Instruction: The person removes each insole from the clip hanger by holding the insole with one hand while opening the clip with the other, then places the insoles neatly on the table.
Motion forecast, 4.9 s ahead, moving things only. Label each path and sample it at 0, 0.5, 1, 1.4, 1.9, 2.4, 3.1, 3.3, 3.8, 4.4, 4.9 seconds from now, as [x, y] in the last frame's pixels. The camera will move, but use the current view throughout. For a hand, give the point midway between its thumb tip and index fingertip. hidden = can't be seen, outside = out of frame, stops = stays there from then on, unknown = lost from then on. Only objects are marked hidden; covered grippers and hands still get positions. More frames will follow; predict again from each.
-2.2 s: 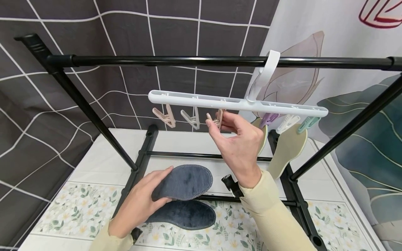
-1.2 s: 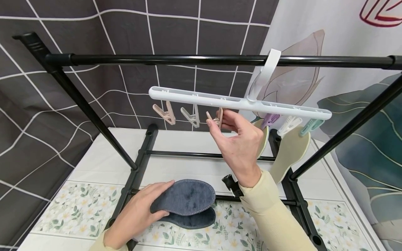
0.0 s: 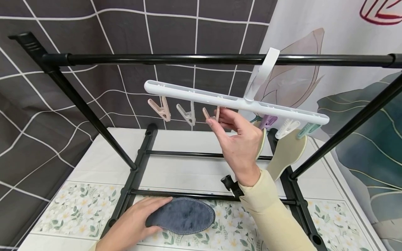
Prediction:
dark blue insole: [178, 215] [175, 223] [174, 231] [173, 235] [174, 238] stops
left hand: [169, 216] [167, 224] [167, 233] [168, 237] [169, 242] [168, 242] [168, 241] [168, 241] [167, 240] [167, 238] [172, 232]

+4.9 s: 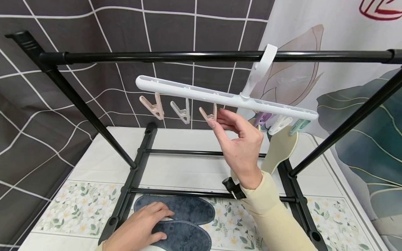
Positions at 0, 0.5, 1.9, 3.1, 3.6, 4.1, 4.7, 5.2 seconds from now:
dark blue insole: [174, 236] [157, 229] stops
pale yellow insole: [263, 140] [263, 140] [263, 140] [242, 149] stops
left hand: [172, 230] [182, 214] [210, 158] [244, 155] [246, 154] [243, 154] [244, 158] [244, 158]
right hand: [218, 116] [233, 120] [270, 115] [263, 113] [263, 116] [264, 119] [269, 121] [269, 122]

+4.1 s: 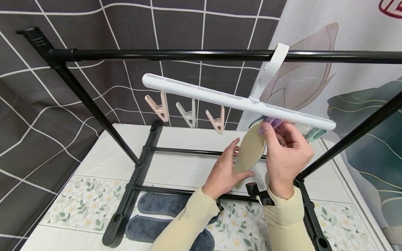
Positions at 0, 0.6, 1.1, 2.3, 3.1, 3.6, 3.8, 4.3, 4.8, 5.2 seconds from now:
white clip hanger: [245, 104] [252, 103] [251, 103] [252, 106] [255, 108] [255, 108] [255, 107] stops
left hand: [249, 156] [251, 159] [250, 160] [248, 159] [247, 160] [242, 158] [241, 157] [237, 156] [238, 159] [240, 162]
right hand: [273, 121] [279, 123] [278, 124] [277, 121] [281, 119] [283, 119] [283, 119] [284, 120] [284, 122] [284, 123]

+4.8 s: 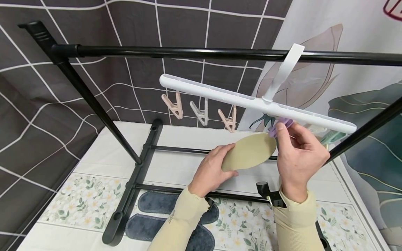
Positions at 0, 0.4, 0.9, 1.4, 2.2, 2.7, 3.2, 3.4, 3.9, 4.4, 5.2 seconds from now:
pale yellow insole: [247, 153] [250, 156] [251, 160] [253, 164] [256, 175] [257, 183] [258, 191] [256, 195] [257, 203] [258, 207] [263, 218]
left hand: [240, 159] [242, 161] [243, 164] [245, 168] [249, 178] [251, 186] [251, 195] [251, 200] [252, 207] [254, 210] [258, 222]
right hand: [288, 123] [288, 123] [287, 123] [287, 123] [289, 123] [291, 123] [292, 124] [291, 125] [291, 126] [296, 131] [318, 133]

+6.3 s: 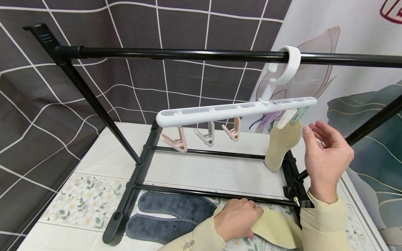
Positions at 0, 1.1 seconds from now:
right hand: [317, 123] [314, 110]

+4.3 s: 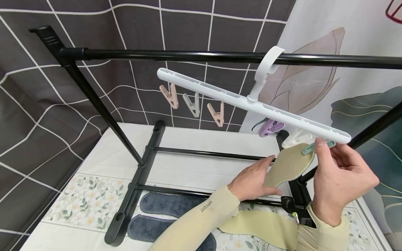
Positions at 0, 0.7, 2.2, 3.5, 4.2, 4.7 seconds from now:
pale yellow insole: [287, 165] [287, 165] [285, 163] [281, 163] [273, 170] [271, 181]
left hand: [282, 174] [282, 176] [278, 175] [269, 172] [257, 176] [255, 185]

